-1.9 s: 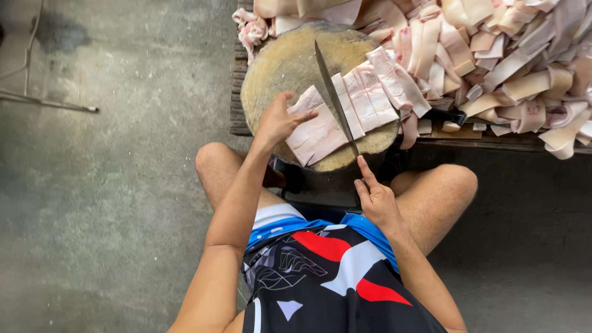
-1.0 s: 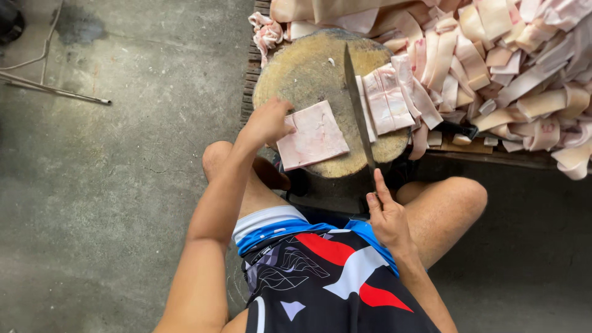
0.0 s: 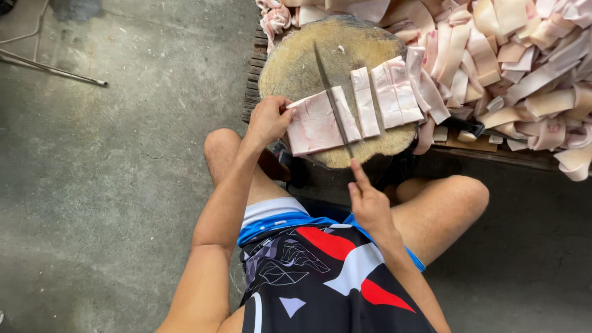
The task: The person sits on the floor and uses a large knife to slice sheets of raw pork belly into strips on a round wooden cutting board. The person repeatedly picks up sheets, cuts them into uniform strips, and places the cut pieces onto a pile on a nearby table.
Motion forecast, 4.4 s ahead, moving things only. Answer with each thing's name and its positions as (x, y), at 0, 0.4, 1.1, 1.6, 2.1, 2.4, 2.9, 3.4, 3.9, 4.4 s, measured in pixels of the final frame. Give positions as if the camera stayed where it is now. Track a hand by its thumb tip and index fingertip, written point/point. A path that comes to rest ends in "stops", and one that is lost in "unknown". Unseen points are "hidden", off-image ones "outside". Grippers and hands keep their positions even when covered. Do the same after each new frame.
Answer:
large knife: (337, 113) (366, 106) (354, 93) (324, 110) (411, 84) (508, 84) (522, 79) (497, 91) (489, 114) (508, 125)
bunch of pork strips: hidden hidden hidden (386, 98) (397, 94) (408, 99) (395, 117) (393, 125) (408, 110) (395, 109)
left hand: (294, 111)/(290, 110) (297, 116)/(298, 111) (298, 120)/(295, 111) (298, 120)/(295, 110) (363, 93)/(371, 74) (438, 84)/(438, 77) (434, 118)/(440, 101) (415, 120)/(442, 96) (407, 102)/(410, 95) (426, 83)/(433, 88)
right hand: (351, 183)/(355, 157) (373, 190)/(385, 159) (363, 180)/(371, 149) (334, 185)/(338, 159) (399, 171)/(419, 143) (455, 167)/(492, 142) (469, 145)/(479, 139) (456, 158)/(468, 138) (450, 173)/(459, 153) (454, 186)/(464, 170)

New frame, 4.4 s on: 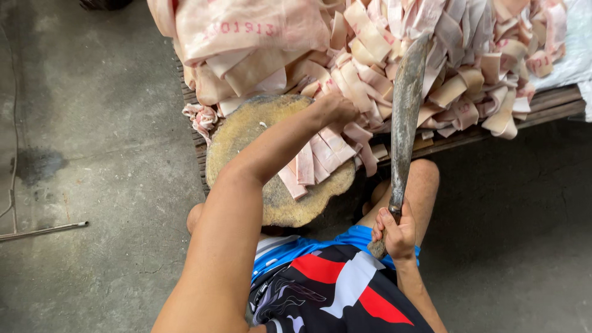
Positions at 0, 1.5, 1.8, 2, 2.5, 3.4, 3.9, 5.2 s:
large knife: (402, 143) (373, 158) (378, 157) (353, 157) (342, 142) (333, 119) (400, 49) (378, 137)
bunch of pork strips: (319, 155) (334, 164) (324, 129) (299, 137) (288, 157) (323, 173) (385, 122) hidden
long pork belly sheet: (250, 28) (250, 28) (250, 28) (250, 28) (250, 28) (250, 28) (250, 28) outside
left hand: (334, 127)/(344, 126) (318, 175)/(334, 147) (312, 143)/(308, 120) (301, 154)/(300, 129) (290, 174)/(283, 152) (328, 180)/(329, 165) (393, 120)/(392, 87) (257, 4)/(255, 2)
right hand: (384, 211)/(388, 192) (371, 211)/(374, 188) (371, 211)/(376, 189) (351, 206)/(352, 187) (337, 199)/(342, 179) (336, 187)/(337, 175) (407, 138)/(411, 119) (375, 191)/(379, 170)

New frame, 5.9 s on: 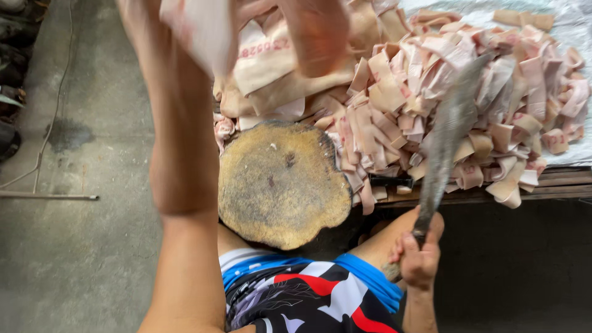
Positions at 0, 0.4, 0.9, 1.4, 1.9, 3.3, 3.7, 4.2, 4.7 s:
large knife: (439, 166) (368, 144) (307, 165) (450, 225) (310, 157) (317, 136) (293, 169) (357, 170) (317, 154)
long pork belly sheet: (250, 19) (291, 181) (291, 177) (286, 179) (289, 176) (252, 190) (250, 199) (248, 203) (248, 194)
left hand: (220, 88)/(219, 74) (215, 207)/(220, 190) (224, 196)/(228, 189) (223, 194)/(227, 185) (221, 196)/(226, 189) (235, 187)/(240, 180) (227, 204)/(232, 197) (224, 206)/(228, 198) (234, 197)/(237, 187)
right hand: (404, 232)/(416, 207) (367, 225)/(374, 198) (321, 226)/(327, 200) (364, 251)/(394, 238) (331, 211)/(331, 190) (331, 202)/(335, 181) (312, 237)/(315, 213) (333, 255)/(339, 238) (330, 211)/(332, 189)

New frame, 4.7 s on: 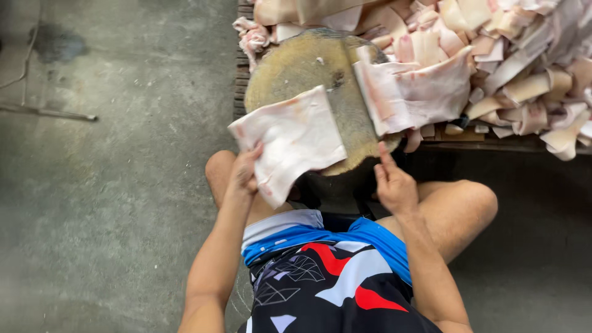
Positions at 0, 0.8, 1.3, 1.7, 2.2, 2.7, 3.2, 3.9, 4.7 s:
large knife: (366, 97) (396, 88) (347, 97) (342, 87) (486, 110) (354, 103) (320, 111) (326, 116) (325, 99)
long pork belly sheet: (291, 141) (308, 130) (295, 125) (307, 132) (309, 129) (300, 132) (305, 133) (304, 133) (311, 123)
left hand: (262, 145)/(263, 135) (271, 122)/(270, 113) (267, 122)/(265, 114) (279, 119)/(282, 116) (279, 121)/(278, 114) (276, 116)/(275, 108) (273, 115)/(274, 109) (276, 118)/(273, 111) (283, 107)/(282, 100)
right hand: (376, 165)/(381, 140) (392, 189)/(408, 156) (364, 176)/(368, 152) (361, 174)/(370, 146) (398, 209)/(406, 187) (365, 175)/(373, 150) (336, 179)/(340, 152) (348, 184)/(353, 158) (349, 182)/(353, 152)

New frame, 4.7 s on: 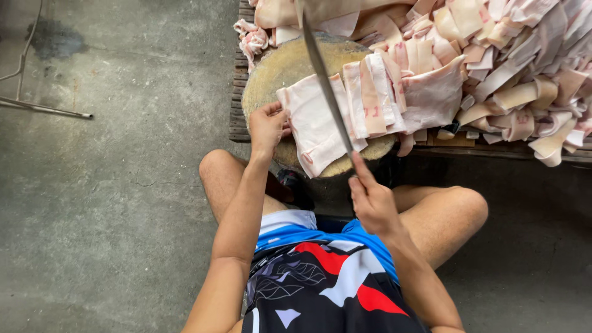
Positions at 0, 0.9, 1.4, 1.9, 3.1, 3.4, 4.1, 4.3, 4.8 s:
large knife: (333, 102) (330, 122) (317, 104) (313, 112) (315, 130) (318, 122) (324, 124) (334, 151) (320, 117)
long pork belly sheet: (316, 125) (309, 125) (322, 144) (297, 128) (301, 134) (305, 128) stops
left hand: (289, 108)/(288, 101) (295, 95)/(292, 91) (315, 131)/(312, 117) (275, 126)/(265, 110) (294, 109)/(276, 100) (302, 108)/(281, 94) (303, 103)/(296, 105) (297, 100)/(292, 104) (298, 105)/(298, 107)
right hand: (353, 183)/(358, 154) (345, 197)/(350, 171) (341, 188)/(344, 164) (340, 193)/(342, 167) (338, 187)/(338, 162) (339, 190)/(342, 163) (343, 195)/(345, 168) (358, 226)/(358, 194) (345, 187)/(345, 157)

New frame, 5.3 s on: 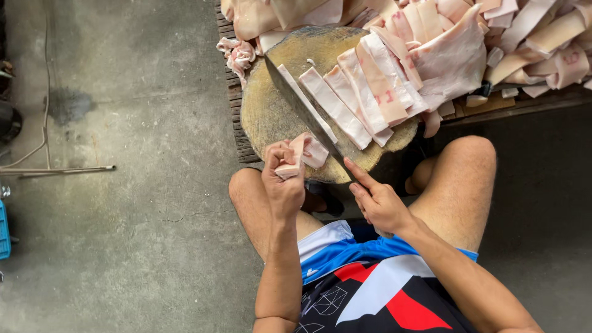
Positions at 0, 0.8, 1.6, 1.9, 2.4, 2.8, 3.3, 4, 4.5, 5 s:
large knife: (314, 125) (344, 132) (416, 135) (381, 134) (393, 136) (469, 93) outside (516, 53) (488, 63) (396, 107)
long pork belly sheet: (301, 155) (292, 140) hidden hidden hidden hidden hidden hidden hidden hidden
half sheet of pork belly: (447, 63) (447, 63) (447, 63) (447, 63) (447, 63) (447, 63) (447, 63) (447, 63) (402, 75) (328, 107)
bunch of pork strips: (361, 93) (361, 93) (321, 127) (320, 128) (319, 114) (368, 25) outside hidden hidden hidden
left hand: (302, 161)/(293, 163) (295, 136)/(290, 132) (293, 165)/(342, 99) (294, 154)/(338, 107) (309, 124)/(308, 100) (382, 27)/(386, 12) outside (368, 13)/outside (377, 83)/(379, 74) (292, 104)/(274, 89)
right hand: (354, 190)/(348, 160) (384, 200)/(388, 166) (414, 200)/(410, 178) (389, 194)/(386, 171) (394, 189)/(392, 167) (458, 159)/(458, 131) outside (480, 134)/(498, 100) (461, 149)/(473, 118) (404, 185)/(411, 151)

